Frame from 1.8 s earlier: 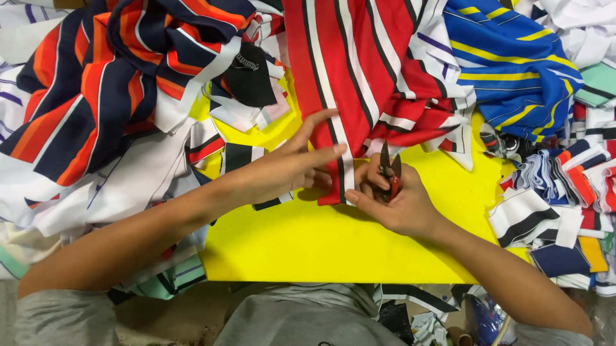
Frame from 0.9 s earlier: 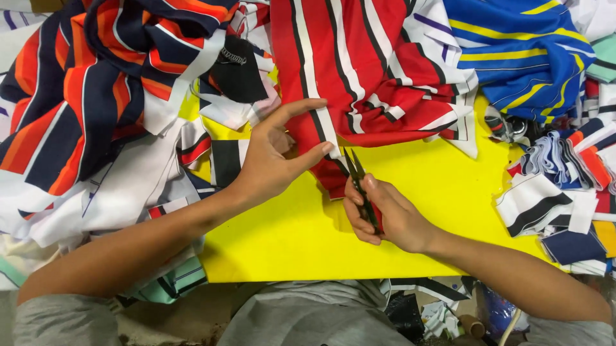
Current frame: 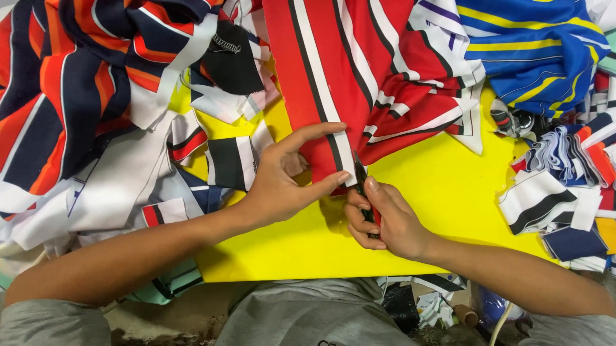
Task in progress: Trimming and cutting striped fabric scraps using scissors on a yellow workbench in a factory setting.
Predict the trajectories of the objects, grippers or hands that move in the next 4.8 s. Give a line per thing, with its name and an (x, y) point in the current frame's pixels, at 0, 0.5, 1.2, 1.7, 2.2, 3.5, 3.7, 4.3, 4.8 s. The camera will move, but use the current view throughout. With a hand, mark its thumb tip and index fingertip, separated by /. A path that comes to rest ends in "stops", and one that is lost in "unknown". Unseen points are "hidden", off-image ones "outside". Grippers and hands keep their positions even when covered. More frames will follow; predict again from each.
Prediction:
left hand: (347, 176)/(343, 119) (347, 180)/(343, 124) (348, 185)/(343, 125) (348, 185)/(343, 127) (350, 188)/(345, 130) (337, 166)/(335, 122) (337, 161)/(338, 135) (339, 163)/(335, 138) (340, 162)/(334, 139)
right hand: (375, 178)/(362, 214) (373, 178)/(363, 214) (372, 177)/(363, 220) (372, 178)/(366, 227) (373, 181)/(365, 228) (369, 183)/(362, 220) (369, 182)/(361, 219) (373, 187)/(358, 223) (365, 188)/(355, 219)

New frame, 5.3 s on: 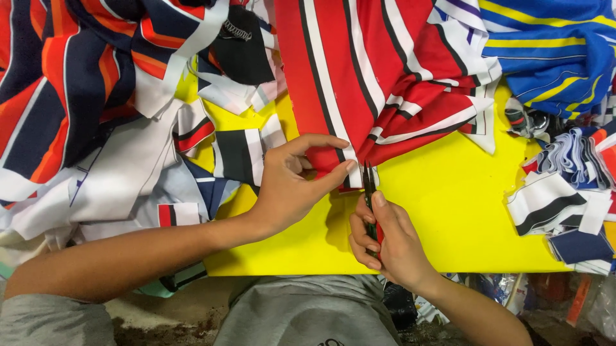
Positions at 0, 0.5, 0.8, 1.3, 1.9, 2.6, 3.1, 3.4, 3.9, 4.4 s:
red and green handled thread snips: (372, 207) (368, 201) (366, 200) (368, 200) (366, 201) (364, 200) (364, 199) (362, 200) (359, 203) (355, 200)
left hand: (352, 164)/(347, 146) (352, 165)/(348, 139) (351, 166)/(346, 136) (352, 171)/(348, 139) (352, 171)/(348, 139) (350, 168)/(344, 137) (347, 160)/(336, 131) (347, 161)/(334, 131) (344, 157)/(327, 131) (344, 160)/(323, 135)
right hand: (375, 193)/(369, 227) (377, 183)/(361, 217) (375, 183)/(360, 218) (377, 185)/(364, 220) (376, 184)/(362, 220) (372, 184)/(358, 217) (372, 184)/(354, 216) (371, 186)/(353, 217) (367, 192)/(352, 223) (362, 191)/(347, 222)

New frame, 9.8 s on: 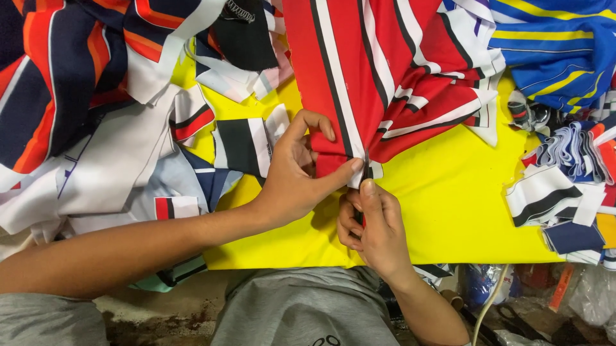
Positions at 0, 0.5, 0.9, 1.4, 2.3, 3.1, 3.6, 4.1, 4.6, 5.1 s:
red fabric with black and white stripes: (372, 75) (371, 75) (371, 75) (369, 75) (367, 49) (374, 48) (375, 54) (373, 55) (375, 53) (376, 60)
red and green handled thread snips: (365, 190) (365, 190) (366, 190) (365, 190) (409, 151) (413, 113) (464, 116) (406, 139) (417, 133) (420, 120)
left hand: (351, 155)/(326, 130) (349, 156)/(325, 131) (349, 160)/(325, 133) (349, 159)/(324, 131) (345, 107)/(348, 71) (338, 162)/(345, 73) (339, 167)/(333, 85) (349, 125)/(316, 122) (340, 144)/(338, 129) (356, 135)/(361, 120)
right hand: (375, 182)/(358, 215) (374, 182)/(359, 216) (375, 182)/(358, 216) (373, 183)/(359, 218) (397, 147)/(393, 161) (384, 133)/(406, 125) (403, 146)/(438, 141) (380, 146)/(383, 132) (392, 139)/(390, 136) (416, 134)/(396, 135)

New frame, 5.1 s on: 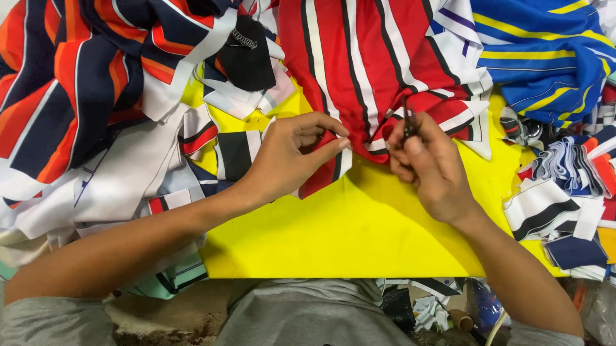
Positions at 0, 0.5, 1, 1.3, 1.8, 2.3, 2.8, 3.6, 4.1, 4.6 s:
red and green handled thread snips: (409, 130) (368, 184) (367, 192) (362, 191) (361, 190) (362, 191) (363, 191) stops
left hand: (349, 144)/(353, 130) (332, 126)/(334, 106) (338, 143)/(339, 120) (343, 149)/(340, 132) (346, 153)/(342, 133) (348, 157)/(341, 137) (346, 158)/(340, 132) (351, 167)/(344, 130) (351, 172)/(345, 132) (351, 176)/(347, 131)
right hand: (406, 143)/(387, 144) (379, 160)/(349, 195) (373, 167)/(358, 206) (370, 172)/(359, 210) (370, 174)/(360, 211) (369, 172)/(360, 209) (370, 173)/(363, 210) stops

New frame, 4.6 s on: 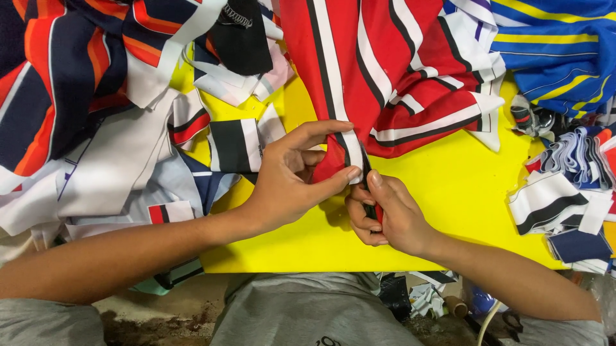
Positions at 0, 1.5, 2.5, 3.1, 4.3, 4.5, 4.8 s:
red fabric with black and white stripes: (370, 75) (368, 78) (370, 63) (371, 61) (383, 62) (387, 61) (388, 67)
red and green handled thread snips: (371, 189) (370, 187) (514, 102) (430, 122) (444, 128) (455, 132) (401, 168)
left hand: (355, 173)/(352, 124) (356, 175)/(354, 125) (342, 164)/(350, 113) (344, 133)/(299, 139) (373, 125)/(379, 100) (368, 128)/(386, 91) (367, 114)/(378, 65)
right hand: (375, 170)/(369, 210) (376, 168)/(369, 208) (454, 111)/(468, 88) (383, 133)/(423, 148) (402, 116)/(433, 146) (412, 128)/(436, 151) (406, 153)/(394, 180)

